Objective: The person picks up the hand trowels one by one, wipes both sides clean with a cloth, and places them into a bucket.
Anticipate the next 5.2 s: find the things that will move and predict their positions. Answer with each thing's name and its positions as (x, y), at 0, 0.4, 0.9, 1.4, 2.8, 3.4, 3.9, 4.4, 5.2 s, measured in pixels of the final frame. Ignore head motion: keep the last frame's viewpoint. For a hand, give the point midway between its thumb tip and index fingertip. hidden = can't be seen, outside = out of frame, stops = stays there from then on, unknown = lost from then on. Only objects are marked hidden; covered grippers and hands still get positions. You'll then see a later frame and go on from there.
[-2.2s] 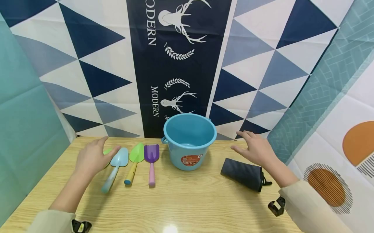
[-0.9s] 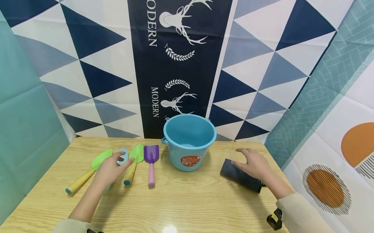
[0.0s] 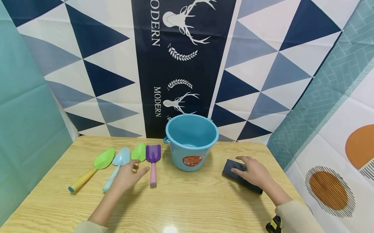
dark gray and yellow cloth: (243, 177) (243, 177) (243, 177) (243, 177) (242, 172) (242, 171) stops
left hand: (150, 165) (152, 166) (158, 169) (160, 171) (162, 170) (160, 171) (156, 171) (156, 170) (152, 174)
right hand: (240, 164) (240, 165) (240, 168) (239, 169) (239, 171) (240, 169) (243, 169) stops

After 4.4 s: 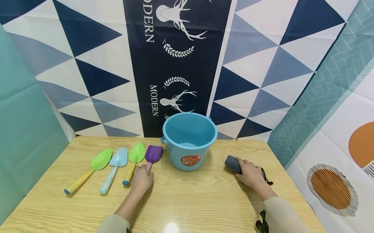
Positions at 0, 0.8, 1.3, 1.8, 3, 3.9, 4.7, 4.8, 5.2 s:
purple trowel with pink handle: (151, 162) (149, 167) (148, 169) (148, 172) (155, 179) (163, 182) (170, 182) (172, 182) (177, 184)
dark gray and yellow cloth: (243, 169) (244, 168) (245, 168) (244, 165) (237, 161) (232, 162) (222, 163) (221, 164) (214, 167)
left hand: (154, 170) (150, 175) (148, 177) (146, 180) (149, 187) (159, 188) (165, 188) (167, 188) (173, 188)
right hand: (242, 166) (243, 165) (245, 165) (244, 163) (236, 159) (231, 160) (223, 163) (222, 163) (215, 166)

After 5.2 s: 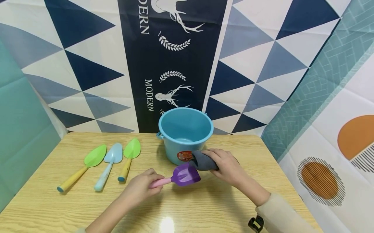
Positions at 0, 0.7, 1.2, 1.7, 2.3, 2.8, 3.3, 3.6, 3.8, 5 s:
purple trowel with pink handle: (174, 179) (178, 182) (181, 182) (180, 180) (178, 179) (180, 179) (178, 177) (177, 175) (178, 176) (175, 170)
dark gray and yellow cloth: (211, 162) (200, 168) (201, 171) (203, 170) (210, 168) (205, 170) (210, 169) (209, 169) (204, 172) (202, 176)
right hand: (212, 161) (201, 169) (197, 174) (197, 175) (205, 170) (199, 174) (202, 173) (202, 171) (197, 175) (194, 178)

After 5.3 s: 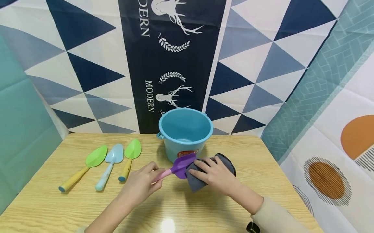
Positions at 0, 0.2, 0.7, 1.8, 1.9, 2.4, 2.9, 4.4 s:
dark gray and yellow cloth: (209, 172) (212, 169) (203, 168) (212, 163) (214, 163) (205, 170) (213, 165) (216, 160)
right hand: (201, 174) (203, 170) (195, 169) (202, 163) (204, 161) (196, 170) (203, 164) (218, 145)

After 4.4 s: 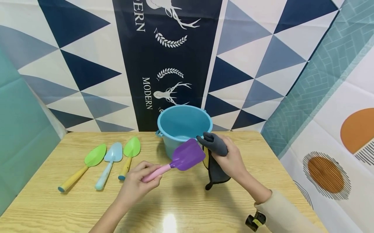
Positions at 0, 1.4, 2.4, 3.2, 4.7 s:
purple trowel with pink handle: (174, 164) (183, 161) (181, 160) (175, 151) (180, 152)
dark gray and yellow cloth: (216, 158) (205, 159) (207, 157) (202, 158) (206, 142)
left hand: (167, 173) (179, 171) (176, 170) (169, 163) (175, 164)
right hand: (217, 143) (208, 143) (213, 140) (208, 143) (217, 134)

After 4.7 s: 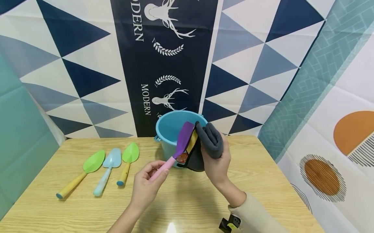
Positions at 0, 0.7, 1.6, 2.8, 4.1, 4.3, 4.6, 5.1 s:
purple trowel with pink handle: (177, 155) (183, 154) (184, 159) (178, 158) (161, 135) (158, 132) (157, 131) (157, 129)
dark gray and yellow cloth: (202, 145) (197, 154) (201, 151) (201, 148) (206, 157) (211, 157) (215, 157) (218, 156)
left hand: (173, 167) (180, 167) (179, 171) (173, 170) (154, 146) (151, 142) (150, 139) (150, 136)
right hand: (213, 136) (205, 146) (210, 140) (210, 137) (212, 143) (217, 142) (220, 143) (223, 143)

